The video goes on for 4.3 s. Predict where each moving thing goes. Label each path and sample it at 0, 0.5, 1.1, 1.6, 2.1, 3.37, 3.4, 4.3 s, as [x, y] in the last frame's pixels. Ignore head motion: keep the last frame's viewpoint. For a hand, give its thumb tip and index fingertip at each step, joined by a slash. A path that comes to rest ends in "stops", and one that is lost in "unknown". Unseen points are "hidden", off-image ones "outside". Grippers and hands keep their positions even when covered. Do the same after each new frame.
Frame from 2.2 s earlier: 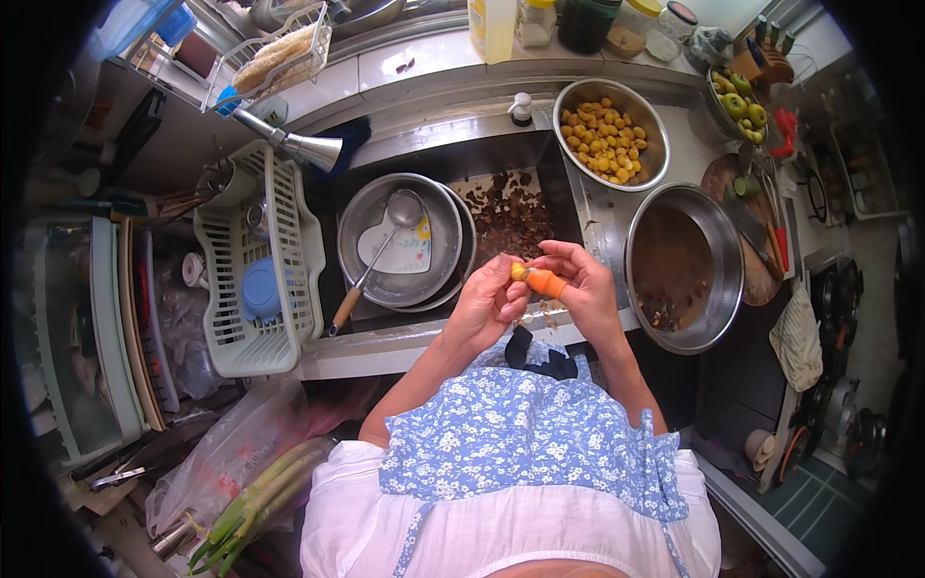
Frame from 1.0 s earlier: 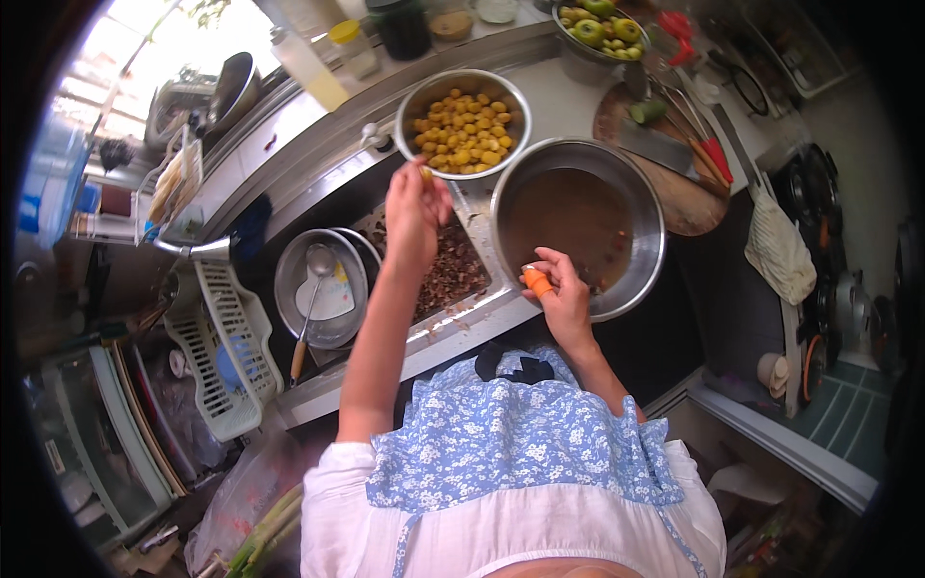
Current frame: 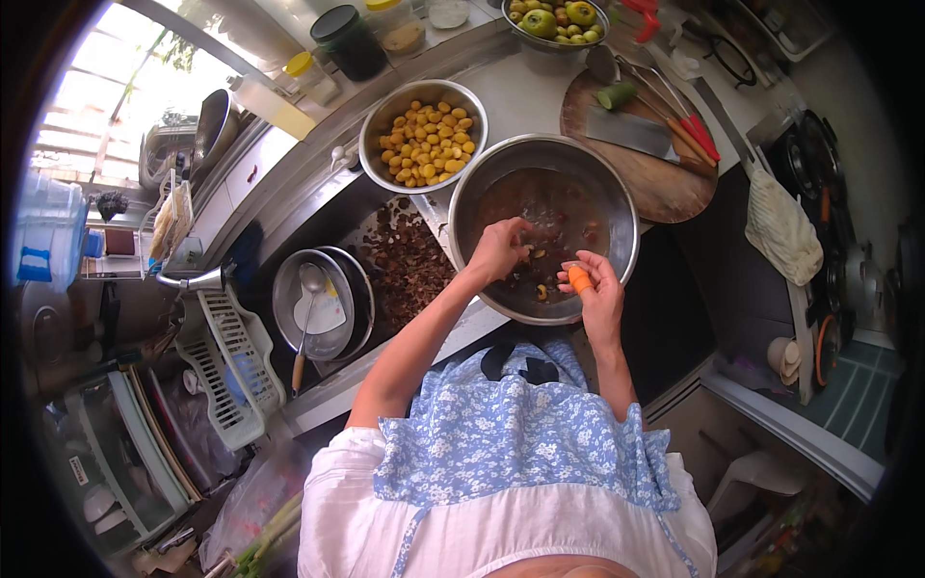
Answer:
chestnut: hidden [424, 261] [369, 297] [368, 290] hidden [339, 296] stops
left hand: [525, 250]/[526, 234] [417, 263]/[433, 245] [354, 287]/[369, 288] [356, 279]/[367, 281] [350, 284]/[353, 285] [325, 300]/[344, 281] [320, 299]/[340, 281] [344, 303]/[336, 287]
right hand: [576, 267]/[575, 252] [480, 264]/[478, 250] [384, 301]/[378, 289] [380, 297]/[373, 291] [374, 299]/[363, 288] [358, 299]/[354, 304] [356, 298]/[352, 304] [355, 301]/[340, 286]

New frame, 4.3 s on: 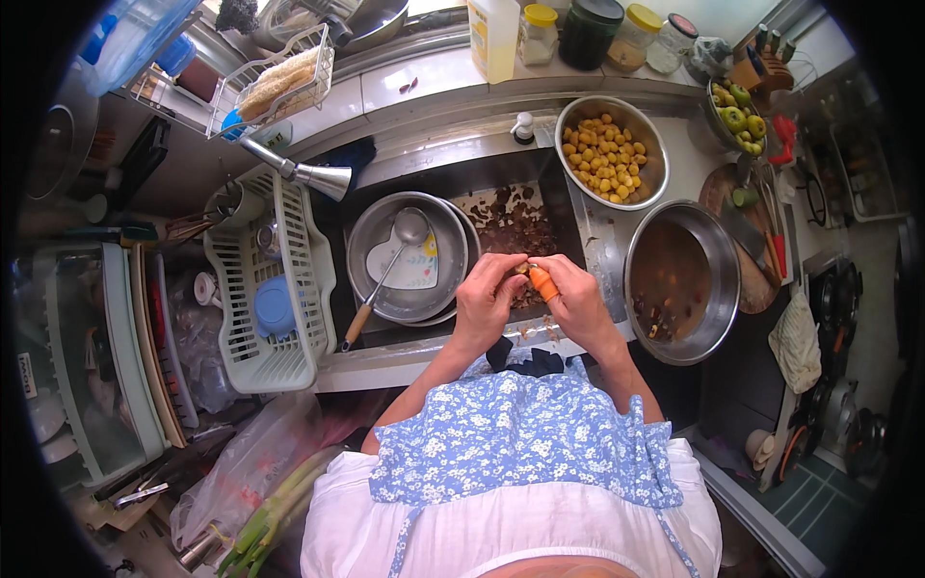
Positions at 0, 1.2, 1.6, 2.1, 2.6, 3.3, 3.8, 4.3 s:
chestnut: [522, 267] [521, 264] [509, 261] [507, 257] [505, 252] [510, 258] stops
left hand: [522, 278]/[522, 258] [513, 268]/[511, 250] [506, 267]/[507, 247] [512, 274]/[514, 258] [501, 259]/[500, 238] [508, 263]/[508, 245] [504, 256]/[505, 243] [507, 265]/[508, 252]
right hand: [542, 283]/[534, 261] [534, 271]/[530, 247] [528, 271]/[523, 248] [522, 282]/[523, 257] [542, 263]/[537, 252] [533, 273]/[528, 254] [549, 267]/[542, 246] [530, 281]/[526, 259]

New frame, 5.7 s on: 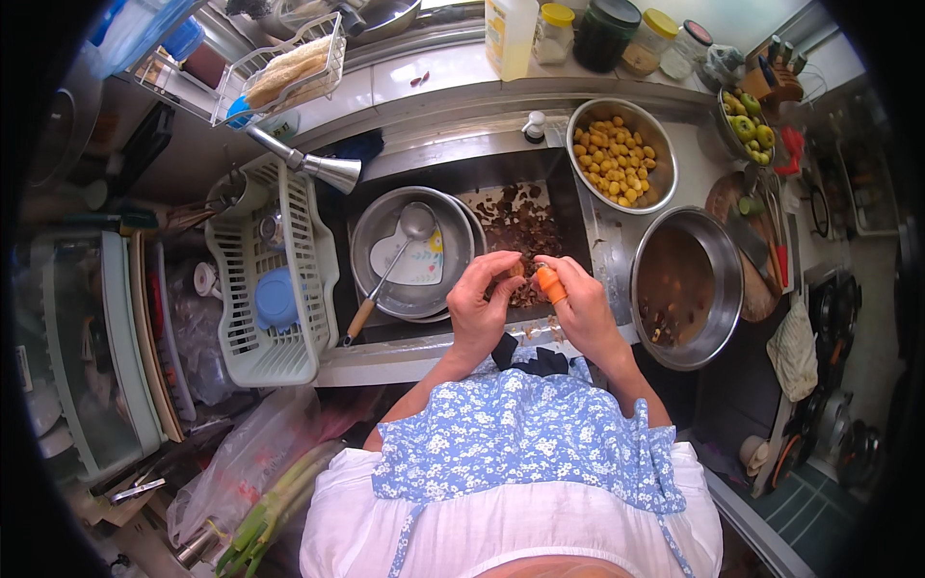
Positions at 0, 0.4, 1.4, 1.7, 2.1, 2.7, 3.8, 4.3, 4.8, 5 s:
left hand: [519, 279]/[518, 260] [522, 283]/[526, 266] [522, 279]/[526, 267] [532, 285]/[536, 274] [512, 263]/[511, 243] [519, 273]/[518, 254] [514, 268]/[517, 254] [517, 272]/[519, 256] [523, 271]/[524, 261] [526, 270]/[528, 261]

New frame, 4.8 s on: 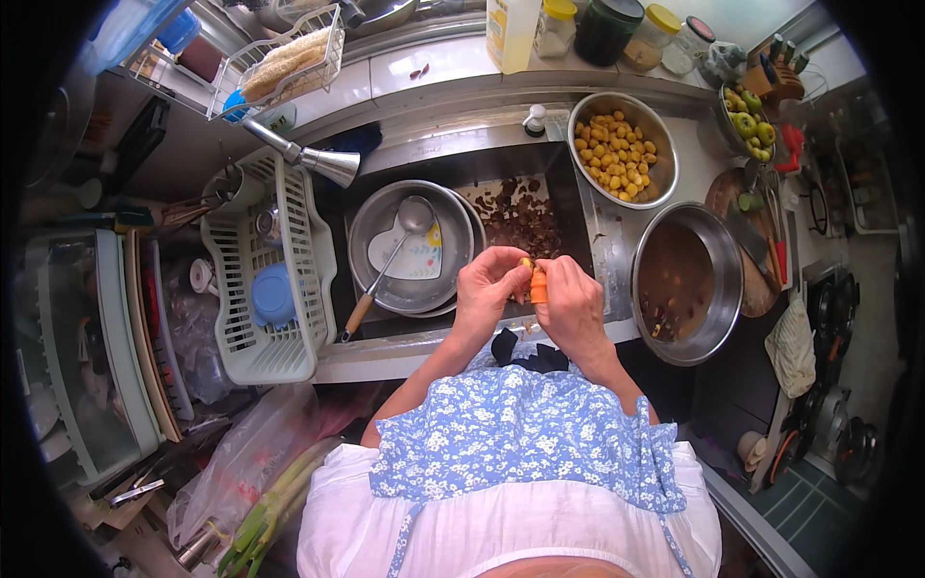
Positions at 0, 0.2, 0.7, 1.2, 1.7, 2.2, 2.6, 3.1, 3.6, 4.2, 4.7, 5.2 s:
left hand: [525, 266]/[526, 255] [528, 265]/[530, 256] [510, 250]/[524, 240] [518, 264]/[522, 248] [522, 270]/[527, 259] [511, 258]/[519, 240] [518, 264]/[527, 253] [515, 265]/[524, 251] [518, 268]/[522, 241] [513, 264]/[521, 244] [514, 266]/[520, 251] [503, 257]/[511, 238]
right hand: [536, 280]/[542, 263] [538, 282]/[546, 263] [564, 259]/[568, 243] [542, 273]/[537, 254] [540, 285]/[535, 268] [565, 257]/[565, 234] [540, 276]/[537, 261] [549, 269]/[538, 260] [539, 275]/[532, 263] [543, 270]/[529, 261] [538, 272]/[526, 259] [553, 256]/[546, 237]

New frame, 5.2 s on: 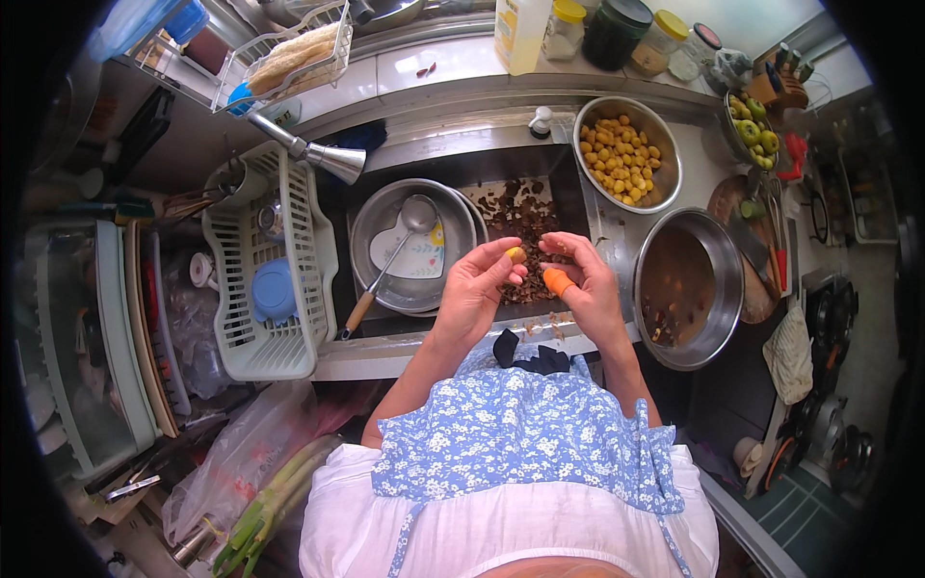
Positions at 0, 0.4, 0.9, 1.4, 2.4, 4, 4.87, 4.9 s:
chestnut: [516, 254] [521, 267] [522, 270] [525, 276] [528, 276] [527, 268] [528, 285] [530, 287]
left hand: [507, 258]/[515, 239] [519, 273]/[524, 257] [522, 274]/[528, 261] [520, 280]/[531, 266] [522, 276]/[538, 261] [521, 270]/[527, 253] [522, 278]/[531, 268] [522, 280]/[532, 270]
right hand: [556, 259]/[550, 239] [538, 274]/[528, 266] [542, 275]/[528, 270] [544, 279]/[531, 280] [544, 282]/[536, 280] [544, 274]/[531, 268] [544, 289]/[539, 266] [546, 290]/[541, 268]

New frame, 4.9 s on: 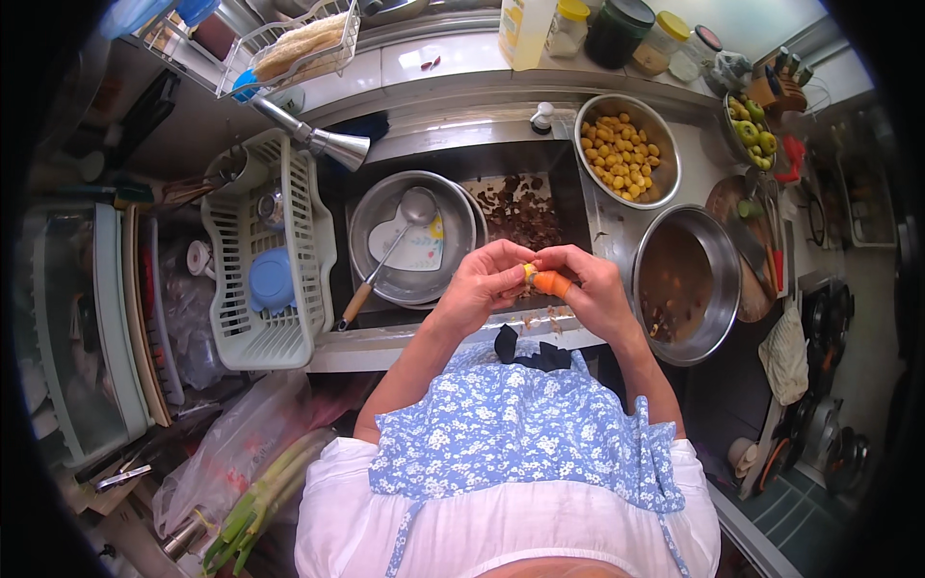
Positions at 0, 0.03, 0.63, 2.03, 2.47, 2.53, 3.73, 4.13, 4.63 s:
chestnut: [529, 273] [530, 275] [550, 294] [545, 254] [541, 253] [542, 253] [545, 249] [554, 260] [551, 264]
left hand: [523, 266]/[532, 257] [523, 268]/[533, 258] [548, 293]/[548, 283] [533, 244]/[549, 244] [528, 243]/[546, 239] [527, 243]/[546, 240] [540, 243]/[543, 241] [546, 256]/[549, 252] [545, 256]/[548, 254]
right hand: [544, 277]/[540, 255] [547, 278]/[542, 256] [571, 285]/[563, 268] [564, 255]/[558, 232] [561, 250]/[556, 224] [564, 249]/[558, 223] [564, 259]/[566, 230] [571, 262]/[567, 239] [575, 260]/[571, 231]

